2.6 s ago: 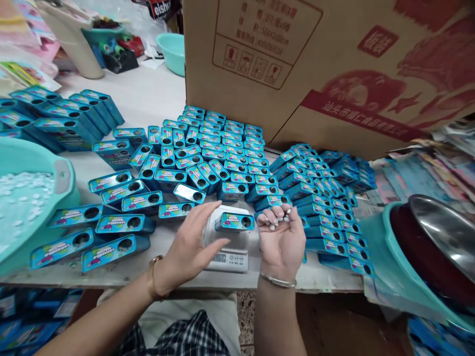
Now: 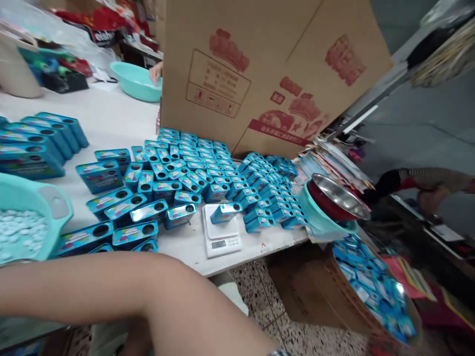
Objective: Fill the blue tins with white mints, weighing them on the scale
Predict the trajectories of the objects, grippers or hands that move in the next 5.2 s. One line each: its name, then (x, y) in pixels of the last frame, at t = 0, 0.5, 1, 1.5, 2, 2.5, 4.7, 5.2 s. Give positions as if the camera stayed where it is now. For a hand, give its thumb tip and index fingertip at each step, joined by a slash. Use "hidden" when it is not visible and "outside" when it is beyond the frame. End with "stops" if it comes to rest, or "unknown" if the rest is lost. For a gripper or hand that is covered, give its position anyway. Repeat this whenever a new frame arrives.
blue mint tin: (226, 212) (226, 212) (226, 212) (229, 210) (182, 220) stops
handful of white mints: hidden hidden (218, 207) hidden hidden hidden hidden (280, 217)

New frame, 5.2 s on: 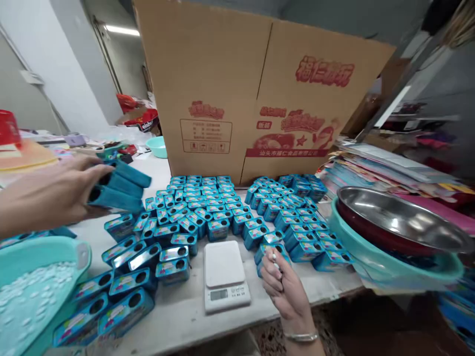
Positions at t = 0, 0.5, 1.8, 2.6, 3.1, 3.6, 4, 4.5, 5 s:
blue mint tin: hidden (225, 277) outside (113, 304) (116, 289) (125, 308) (127, 302) (129, 296) (129, 296)
blue mint tin: hidden (229, 266) outside (97, 297) (102, 284) (114, 293) (115, 290) (115, 286) (115, 286)
handful of white mints: (273, 259) (307, 279) hidden hidden hidden hidden (260, 258) (277, 253) (266, 240)
right hand: (272, 250)/(272, 259) (302, 271)/(302, 278) (123, 340)/(124, 349) (134, 295)/(127, 300) (134, 271)/(135, 278) (174, 285)/(173, 295) (260, 253)/(258, 257) (277, 239)/(278, 241) (268, 223)/(269, 229)

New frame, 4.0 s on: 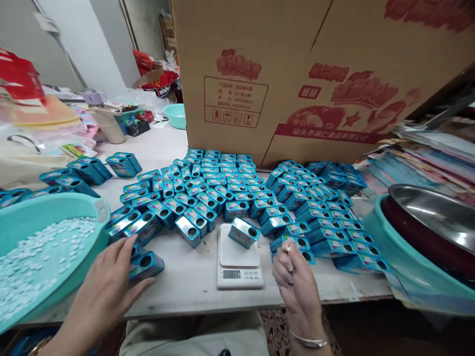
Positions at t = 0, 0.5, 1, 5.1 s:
blue mint tin: (135, 254) (120, 259) stops
handful of white mints: (287, 251) (307, 248) (296, 232) (111, 215)
left hand: (153, 271)/(144, 236) (254, 236)/(257, 215) (260, 241)/(256, 209) unknown
right hand: (288, 245)/(284, 249) (308, 234)/(309, 236) (302, 215)/(302, 221) (108, 190)/(110, 207)

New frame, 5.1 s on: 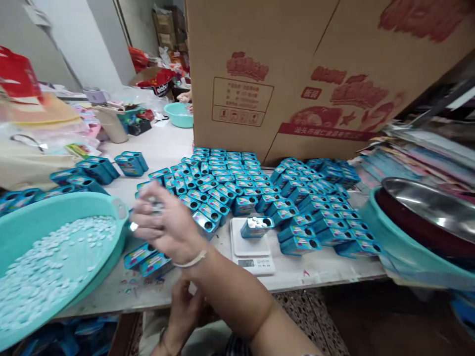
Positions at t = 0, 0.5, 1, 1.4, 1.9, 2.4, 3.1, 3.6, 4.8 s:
handful of white mints: (154, 207) (334, 223) (316, 214) (306, 212) (289, 209) (288, 210) (288, 212) (297, 214) (299, 214)
right hand: (150, 184)/(153, 200) (339, 209)/(337, 215) (321, 200)/(317, 206) (313, 197)/(307, 203) (297, 193)/(290, 200) (296, 193)/(289, 200) (295, 195)/(292, 201) (307, 196)/(304, 202) (308, 196)/(304, 203)

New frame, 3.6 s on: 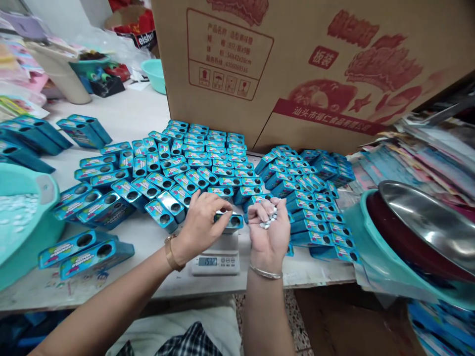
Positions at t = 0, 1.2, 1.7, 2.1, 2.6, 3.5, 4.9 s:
blue mint tin: (230, 222) (230, 222) hidden hidden hidden (184, 253) (126, 217)
blue mint tin: (96, 259) (96, 259) (96, 259) (96, 259) (96, 259) (96, 259) (120, 262)
handful of white mints: (269, 219) (271, 219) (267, 218) (265, 219) (260, 222) (279, 232) (275, 236)
left hand: (230, 211)/(232, 213) (238, 229)/(246, 225) (261, 227)/(263, 227) (260, 226)/(259, 229) (257, 225)/(256, 226) (177, 262)/(188, 249) (119, 276)/(119, 262)
right hand: (285, 197)/(279, 205) (287, 197)/(280, 206) (284, 198)/(273, 206) (280, 201)/(271, 209) (268, 200)/(269, 210) (286, 213)/(290, 219) (284, 215)/(283, 222)

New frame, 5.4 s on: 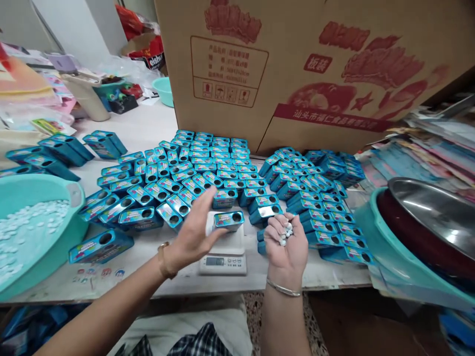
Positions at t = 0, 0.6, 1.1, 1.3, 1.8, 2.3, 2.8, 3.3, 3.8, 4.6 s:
handful of white mints: (286, 232) (267, 214) (260, 208) (261, 208) (251, 205) (277, 208) (280, 216) (274, 213) (277, 217) (260, 233)
left hand: (222, 226)/(217, 194) (172, 247)/(164, 222) (226, 226)/(226, 197) (230, 226)/(230, 196) (238, 225)/(241, 207) (220, 228)/(219, 202) (204, 227)/(210, 213) (225, 219)/(229, 213) (223, 226)/(234, 224) (248, 222)/(257, 221)
right hand: (292, 215)/(291, 219) (275, 198)/(271, 204) (267, 189)/(263, 195) (269, 189)/(264, 195) (264, 188)/(257, 195) (281, 196)/(281, 201) (286, 203)/(286, 208) (279, 200)/(278, 205) (281, 205)/(280, 211) (270, 219)/(271, 223)

